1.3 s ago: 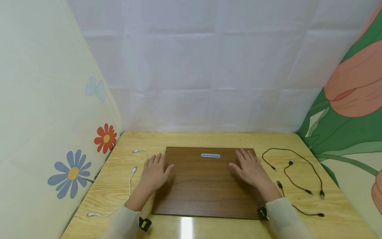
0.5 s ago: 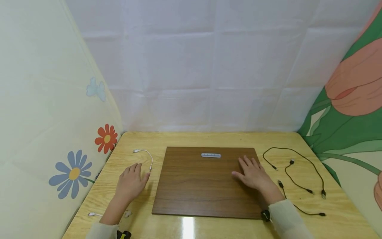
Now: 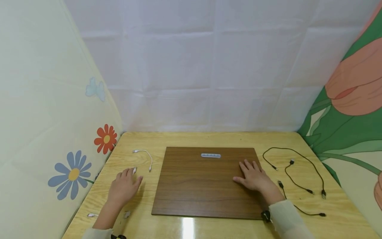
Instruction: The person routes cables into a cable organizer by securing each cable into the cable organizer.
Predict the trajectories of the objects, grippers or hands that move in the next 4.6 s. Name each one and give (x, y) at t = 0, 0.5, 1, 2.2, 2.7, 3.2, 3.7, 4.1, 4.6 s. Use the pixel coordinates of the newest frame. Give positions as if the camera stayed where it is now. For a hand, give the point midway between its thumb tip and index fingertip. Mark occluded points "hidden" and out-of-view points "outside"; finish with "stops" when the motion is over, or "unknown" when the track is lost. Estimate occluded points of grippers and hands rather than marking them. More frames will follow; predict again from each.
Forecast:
longer white USB cable: (94, 215) (94, 215) (129, 197) (128, 199) (136, 169) (140, 163) (148, 159) (155, 155) (164, 154)
left hand: (137, 175) (130, 181) (129, 185) (127, 186) (127, 177) (133, 170) (140, 164) (148, 161) (158, 159)

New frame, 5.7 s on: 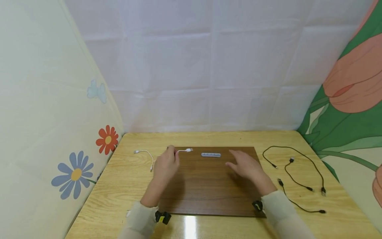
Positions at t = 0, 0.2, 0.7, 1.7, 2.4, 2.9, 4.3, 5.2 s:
longer white USB cable: (181, 151) (184, 151) (190, 152) (198, 153) (201, 154) (203, 154) (210, 157) (210, 166)
left hand: (177, 155) (180, 155) (187, 156) (197, 157) (202, 157) (203, 158) (211, 161) (210, 172)
right hand: (230, 158) (226, 155) (220, 154) (209, 154) (207, 155) (210, 157) (213, 149) (219, 142)

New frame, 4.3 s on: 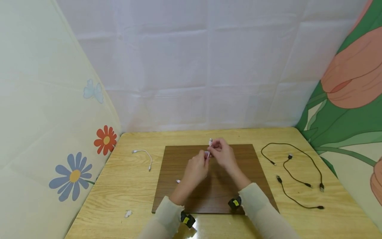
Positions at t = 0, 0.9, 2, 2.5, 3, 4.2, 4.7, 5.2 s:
longer white USB cable: (208, 155) (209, 165) (216, 172) (218, 175) (218, 175) stops
left hand: (209, 160) (209, 171) (216, 186) (218, 189) (219, 191) (219, 192) stops
right hand: (211, 148) (217, 140) (216, 143) (217, 147) (218, 150) stops

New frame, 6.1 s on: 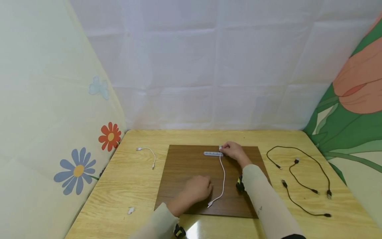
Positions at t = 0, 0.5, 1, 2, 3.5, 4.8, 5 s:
short white USB cable: (153, 151) (153, 151) (153, 151) (147, 150) (144, 150) (165, 149) (168, 150)
left hand: (211, 188) (188, 173) (167, 163) (155, 160) (150, 163) (164, 152) (169, 152)
right hand: (224, 151) (224, 151) (224, 151) (224, 150) (224, 150) (217, 142) (214, 143)

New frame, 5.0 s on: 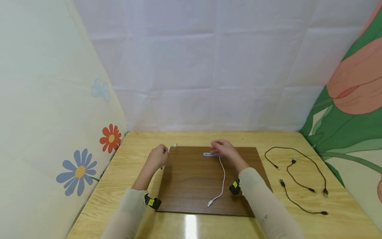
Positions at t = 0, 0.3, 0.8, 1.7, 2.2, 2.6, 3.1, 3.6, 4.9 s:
short white USB cable: (169, 150) (176, 150) (189, 152) (206, 157) (210, 159) (213, 162) (215, 163) stops
left hand: (169, 153) (176, 154) (190, 155) (205, 165) (209, 172) (212, 177) stops
right hand: (214, 144) (210, 146) (207, 149) (209, 146) (213, 145) (217, 147) (217, 148) (219, 151) (219, 151)

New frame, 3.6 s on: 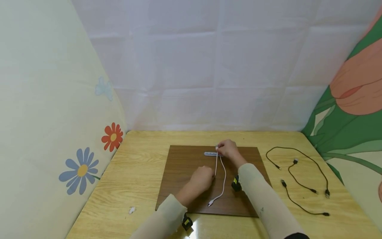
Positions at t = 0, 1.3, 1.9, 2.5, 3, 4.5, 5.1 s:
left hand: (212, 181) (213, 178) (212, 180) (211, 181) (212, 183) (193, 170) (193, 170)
right hand: (220, 151) (220, 151) (220, 151) (220, 150) (221, 150) (250, 142) (269, 145)

